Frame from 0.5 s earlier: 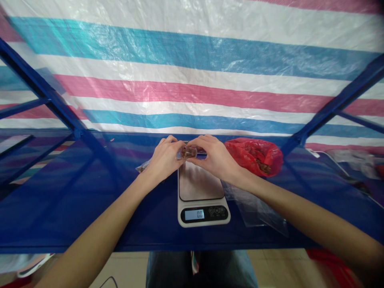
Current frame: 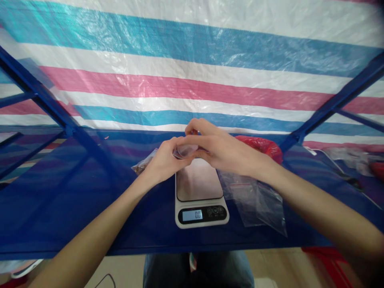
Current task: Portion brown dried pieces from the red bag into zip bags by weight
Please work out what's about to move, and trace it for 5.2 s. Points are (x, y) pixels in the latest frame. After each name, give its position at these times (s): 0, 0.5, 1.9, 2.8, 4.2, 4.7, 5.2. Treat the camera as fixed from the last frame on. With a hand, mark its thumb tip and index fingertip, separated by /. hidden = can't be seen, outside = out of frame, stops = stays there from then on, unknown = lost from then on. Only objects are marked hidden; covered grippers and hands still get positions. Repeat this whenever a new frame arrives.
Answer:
small clear plastic cup: (187, 150) (216, 154) stops
small clear zip bag: (178, 154) (171, 143) (209, 107) (210, 113) (206, 113) (195, 118) (154, 151)
left hand: (194, 156)/(192, 150) (176, 131)/(171, 128) (198, 92)/(196, 103) (205, 100)/(201, 108) (209, 96)/(203, 104) (186, 93)/(190, 111) (162, 135)/(161, 137)
right hand: (191, 149)/(180, 152) (215, 156)/(218, 156) (213, 89)/(214, 107) (206, 99)/(211, 110) (204, 94)/(210, 109) (223, 117)/(216, 133) (252, 157)/(248, 156)

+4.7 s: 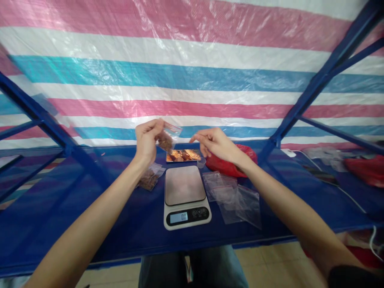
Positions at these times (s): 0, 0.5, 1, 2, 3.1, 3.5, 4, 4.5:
small clear zip bag: (167, 137) (143, 164) (144, 173) stops
left hand: (165, 117)/(170, 129) (151, 148)/(151, 150) (152, 155)/(153, 153) (132, 141)/(135, 145) (136, 152)/(139, 155) (136, 152)/(139, 154) (135, 152)/(138, 153) (139, 154)/(141, 156)
right hand: (193, 133)/(193, 144) (232, 162)/(229, 161) (244, 159)/(243, 160) (240, 163)/(235, 162) (229, 151)/(224, 153) (227, 154)/(224, 155) (225, 142)/(225, 141) (202, 157)/(200, 157)

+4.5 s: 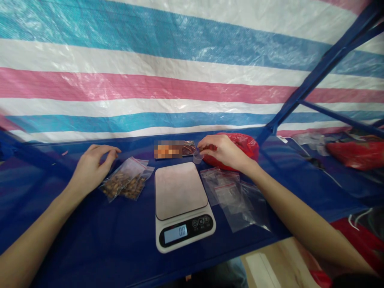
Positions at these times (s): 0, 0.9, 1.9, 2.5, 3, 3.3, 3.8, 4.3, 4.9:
right hand: (199, 151)/(198, 152) (209, 152)/(193, 158) (230, 153)/(228, 155) (233, 152)/(219, 147) (231, 145)/(225, 149) (223, 143)/(218, 145) (199, 150)/(196, 149) (198, 151)/(195, 151) (235, 153)/(230, 151)

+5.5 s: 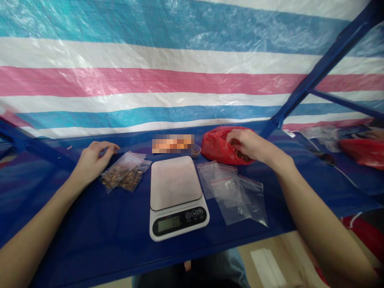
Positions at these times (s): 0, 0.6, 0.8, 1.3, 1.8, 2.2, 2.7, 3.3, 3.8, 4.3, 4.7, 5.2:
right hand: (235, 145)/(230, 148) (199, 144)/(194, 147) (198, 145)/(192, 146) (196, 146)/(191, 146) (195, 146)/(190, 149) (199, 146)/(194, 142) (200, 168)/(199, 169) (199, 171)/(198, 173) (200, 145)/(198, 142) (238, 150)/(235, 148) (237, 152)/(228, 151) (220, 135)/(217, 134)

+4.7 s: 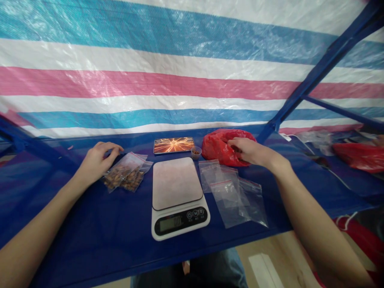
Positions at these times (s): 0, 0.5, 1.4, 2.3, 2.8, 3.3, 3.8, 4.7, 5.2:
left hand: (120, 150)/(123, 152) (121, 150)/(124, 153) (121, 150)/(125, 152) (121, 150)/(123, 153) (106, 148)/(111, 151) stops
right hand: (236, 154)/(228, 153) (220, 138)/(217, 136) (198, 147)/(193, 149) (219, 135)/(213, 137) (232, 148)/(224, 147) (232, 146)/(220, 141) (230, 140)/(224, 144) (227, 139)/(222, 143) (223, 146)/(214, 145)

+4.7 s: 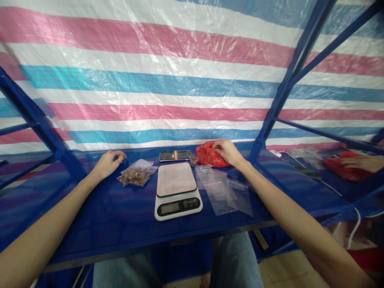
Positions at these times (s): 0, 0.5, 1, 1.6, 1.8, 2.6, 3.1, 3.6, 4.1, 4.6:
right hand: (218, 150)/(214, 152) (215, 156)/(208, 155) (216, 151)/(210, 153) (192, 153)/(189, 156) (192, 157)/(191, 163) (191, 153)/(190, 158) (191, 154)/(188, 157) (196, 153)/(192, 157) (206, 140)/(205, 143) (221, 155)/(219, 154)

